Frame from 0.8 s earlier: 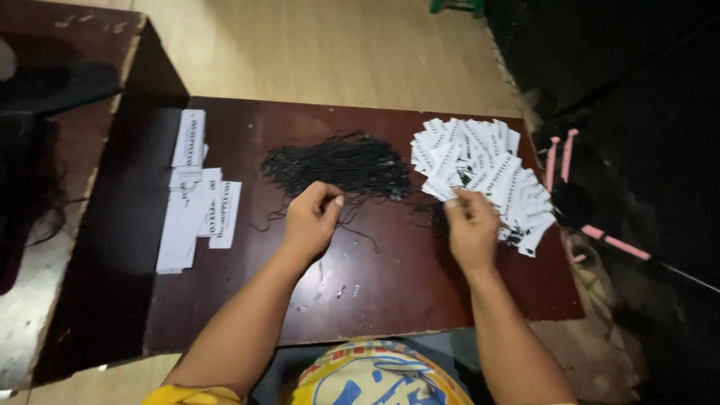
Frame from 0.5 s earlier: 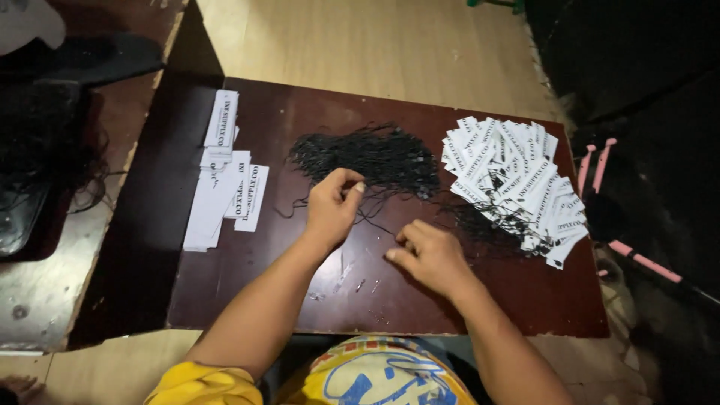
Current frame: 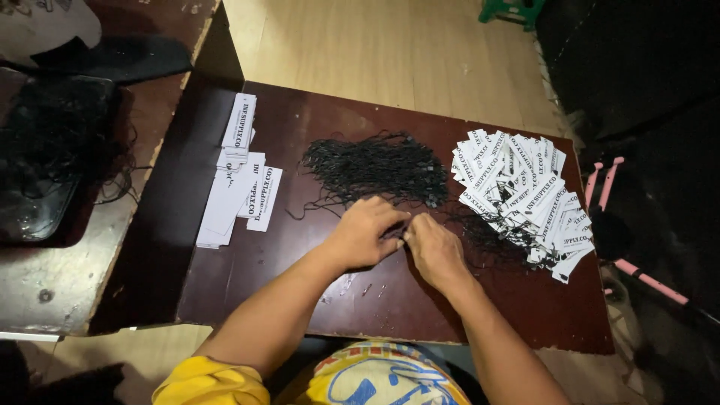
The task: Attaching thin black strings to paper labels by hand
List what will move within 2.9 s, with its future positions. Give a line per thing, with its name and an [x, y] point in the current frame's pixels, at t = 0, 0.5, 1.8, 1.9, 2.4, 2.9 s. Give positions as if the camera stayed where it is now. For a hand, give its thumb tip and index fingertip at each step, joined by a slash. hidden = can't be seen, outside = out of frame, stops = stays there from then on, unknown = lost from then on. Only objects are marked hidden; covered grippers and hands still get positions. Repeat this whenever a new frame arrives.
thin black string: [401, 233] [408, 205] [398, 227] [398, 228] [395, 223] [404, 223]
left hand: [402, 243]/[406, 220] [375, 194]/[374, 193] [398, 225]/[389, 233] [399, 225]/[388, 231] [377, 200]/[365, 208] [265, 190]/[241, 187]
right hand: [408, 234]/[414, 234] [449, 208]/[451, 201] [398, 232]/[397, 232] [398, 230]/[397, 234] [400, 224]/[400, 230] [402, 225]/[403, 225]

